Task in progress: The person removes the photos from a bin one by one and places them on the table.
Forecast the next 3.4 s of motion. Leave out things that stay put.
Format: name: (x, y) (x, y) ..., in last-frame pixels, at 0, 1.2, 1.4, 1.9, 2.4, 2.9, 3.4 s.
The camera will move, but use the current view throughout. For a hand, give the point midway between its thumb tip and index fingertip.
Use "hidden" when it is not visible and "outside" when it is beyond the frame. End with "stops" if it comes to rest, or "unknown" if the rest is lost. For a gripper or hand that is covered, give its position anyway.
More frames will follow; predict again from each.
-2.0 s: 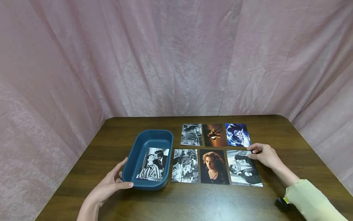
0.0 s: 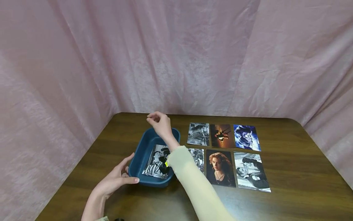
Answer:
right hand: (146, 118) (156, 148) (157, 149) (153, 152) (151, 152) (156, 152) (157, 153)

